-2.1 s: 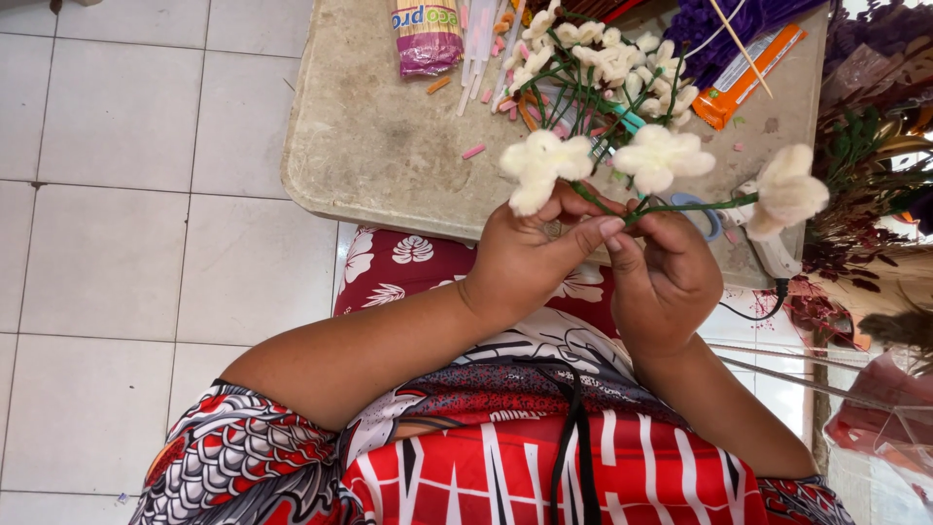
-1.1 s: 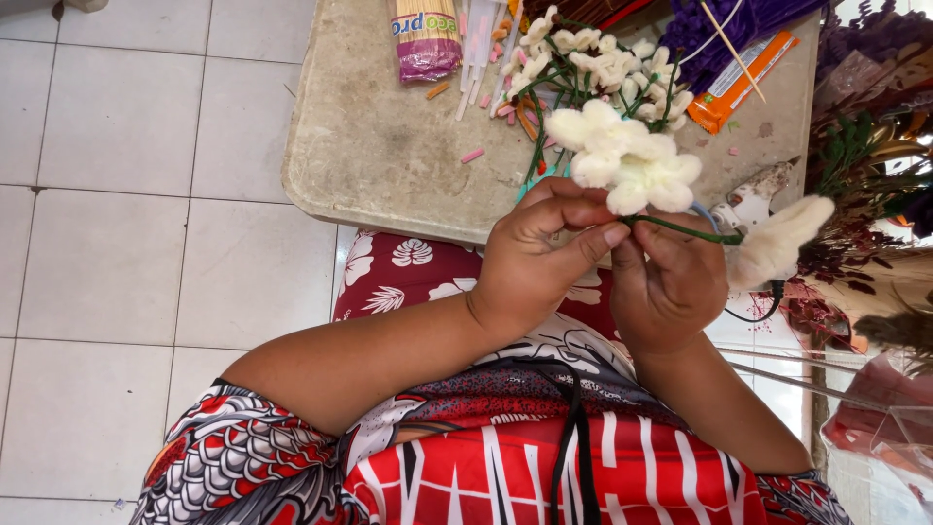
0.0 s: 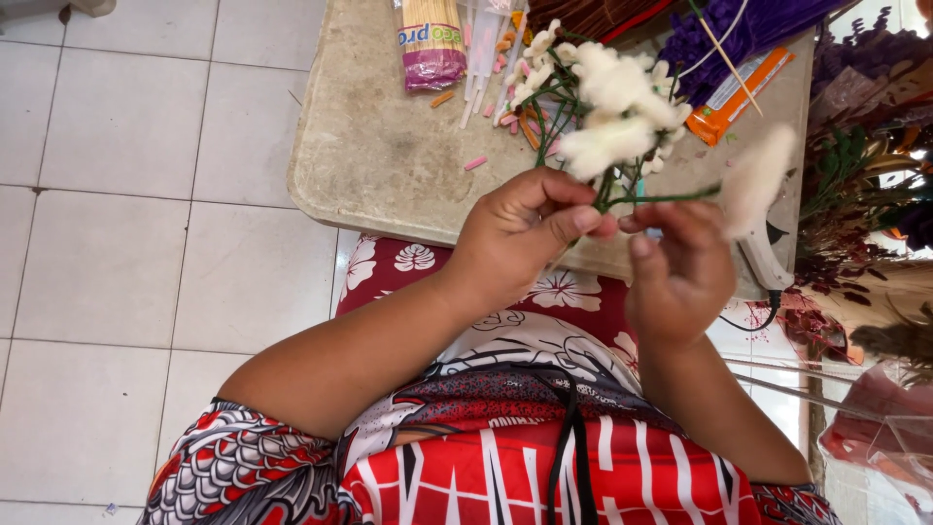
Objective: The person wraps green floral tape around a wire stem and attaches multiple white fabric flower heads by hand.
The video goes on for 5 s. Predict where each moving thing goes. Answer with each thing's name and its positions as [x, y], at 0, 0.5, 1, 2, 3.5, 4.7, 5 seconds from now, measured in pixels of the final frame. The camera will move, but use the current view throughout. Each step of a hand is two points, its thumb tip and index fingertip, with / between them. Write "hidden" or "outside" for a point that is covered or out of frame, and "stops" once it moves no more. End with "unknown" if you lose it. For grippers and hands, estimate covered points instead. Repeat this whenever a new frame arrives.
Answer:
three-flower white sprig with green stem: [627, 168] [667, 293] [641, 315] [606, 178] [632, 200] [658, 219] [672, 223]
left hand: [596, 216]/[600, 209] [607, 302]/[608, 288] [610, 323]/[607, 300] [578, 215]/[575, 212] [589, 244]/[598, 242] [605, 241]/[609, 260] [614, 250]/[615, 271]
right hand: [641, 239]/[659, 206] [621, 260]/[634, 241] [603, 296]/[609, 281] [612, 250]/[616, 218] [623, 245]/[633, 227] [628, 248]/[647, 240] [634, 261]/[657, 250]

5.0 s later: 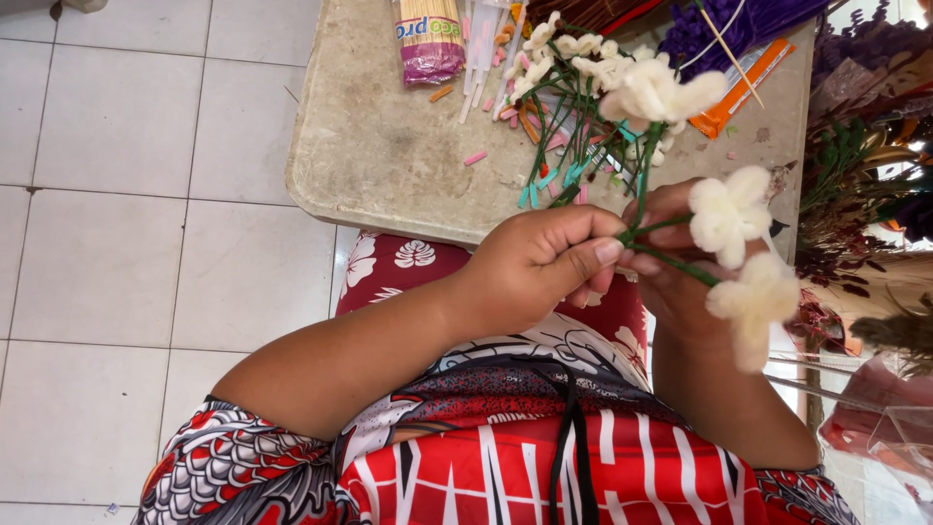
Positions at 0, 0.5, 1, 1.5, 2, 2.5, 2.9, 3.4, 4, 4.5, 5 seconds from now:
three-flower white sprig with green stem: [671, 222] [685, 223] [683, 220] [690, 228] [667, 239] [658, 250] [583, 150] [338, 110] [512, 140] [557, 158] [553, 141]
green floral tape roll: [566, 197] [566, 197] [566, 197] [566, 197] [566, 197] [566, 197] [566, 197] [566, 197] [560, 246] [571, 242] [574, 213]
left hand: [612, 249]/[613, 270] [622, 254]/[635, 248] [613, 248]/[627, 246] [616, 255]/[628, 238] [596, 255]/[612, 234] [610, 257]/[615, 243] [557, 204]/[558, 209] [368, 160]/[384, 155] [499, 182]/[511, 184] [539, 198]/[554, 205] [540, 181]/[551, 182]
right hand: [633, 260]/[656, 248] [652, 251]/[669, 254] [645, 253]/[663, 242] [636, 252]/[653, 249] [734, 260]/[677, 232] [659, 289]/[666, 259] [646, 260]/[671, 244] [632, 208]/[644, 187] [578, 237]/[586, 227] [622, 217]/[631, 208] [666, 190]/[659, 178]

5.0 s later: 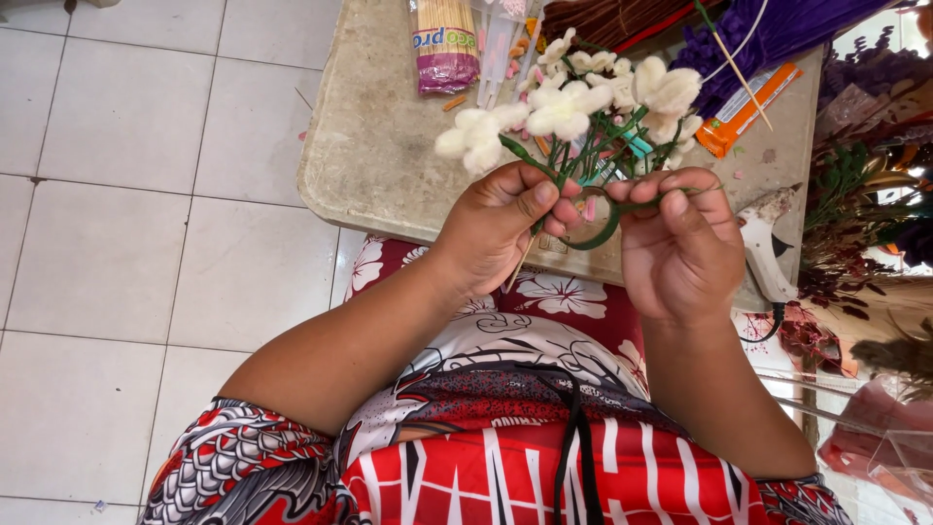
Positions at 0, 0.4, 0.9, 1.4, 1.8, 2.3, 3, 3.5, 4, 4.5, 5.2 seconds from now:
three-flower white sprig with green stem: [569, 149] [582, 182] [612, 167] [643, 187] [663, 194] [674, 196] [668, 195] [653, 162] [673, 170] [694, 221] [692, 190]
green floral tape roll: [588, 219] [661, 253] [635, 238] [614, 244] [601, 250] [603, 251] [598, 253] [608, 247] [618, 242] hidden hidden
left hand: [554, 187]/[565, 188] [555, 227]/[562, 211] [577, 207]/[581, 207] [590, 205]/[596, 197] [596, 202]/[608, 186] [597, 204]/[634, 191] [592, 206]/[618, 184] [600, 199]/[608, 199] [604, 194]/[612, 202] [616, 225]/[607, 257] [626, 225]/[621, 235]
right hand: [677, 200]/[671, 188] [707, 228]/[711, 218] [626, 250]/[640, 228] [608, 224]/[632, 210] [618, 210]/[641, 199] [637, 208]/[656, 195] [628, 214]/[649, 199] [620, 208]/[644, 193] [635, 209]/[647, 204] [630, 247]/[634, 220] [642, 235]/[654, 210]

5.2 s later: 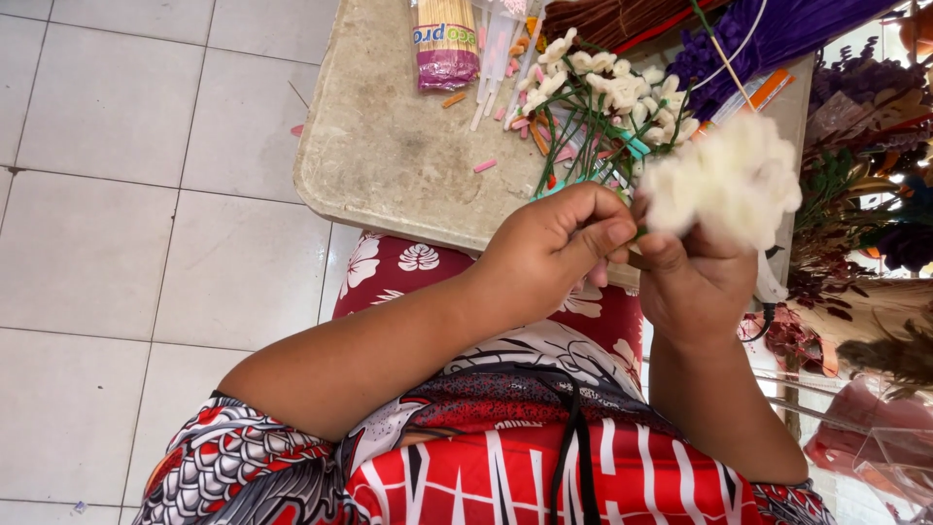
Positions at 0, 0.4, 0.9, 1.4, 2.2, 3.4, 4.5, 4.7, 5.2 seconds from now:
three-flower white sprig with green stem: [692, 197] [691, 203] [697, 205] [709, 229] [713, 236] [708, 219] [712, 210] [708, 199] [643, 184]
green floral tape roll: hidden hidden hidden hidden [657, 297] [639, 287] [639, 295] [623, 281] [618, 279]
left hand: [627, 231]/[622, 241] [630, 238]/[624, 253] [635, 235]/[628, 248] [639, 261]/[652, 275] [645, 255]/[634, 286] [639, 245]/[634, 272] [640, 245]/[631, 273] [641, 237]/[636, 226] [622, 224]/[612, 213]
right hand: [641, 241]/[654, 216] [645, 250]/[648, 227] [650, 238]/[652, 231] [655, 270]/[665, 245] [659, 270]/[657, 256] [653, 265]/[656, 245] [655, 259]/[656, 237] [688, 217]/[684, 209] [611, 247]/[631, 224]

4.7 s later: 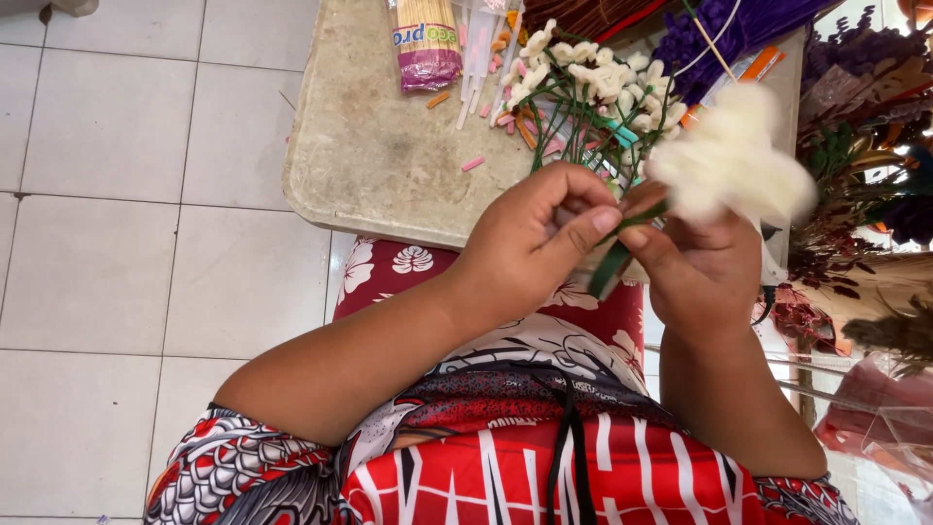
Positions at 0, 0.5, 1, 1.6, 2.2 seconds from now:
three-flower white sprig with green stem: [685, 182] [621, 170] [628, 186] [694, 170] [714, 202]
green floral tape roll: [609, 270] [604, 267] [599, 265] [624, 261] [637, 295]
left hand: [618, 224]/[613, 214] [600, 213]/[590, 202] [605, 211]/[591, 216] [608, 231]/[597, 228] [612, 236]/[611, 265]
right hand: [670, 201]/[665, 194] [594, 236]/[614, 211] [606, 244]/[612, 231] [633, 223]/[655, 218] [636, 247]/[634, 225]

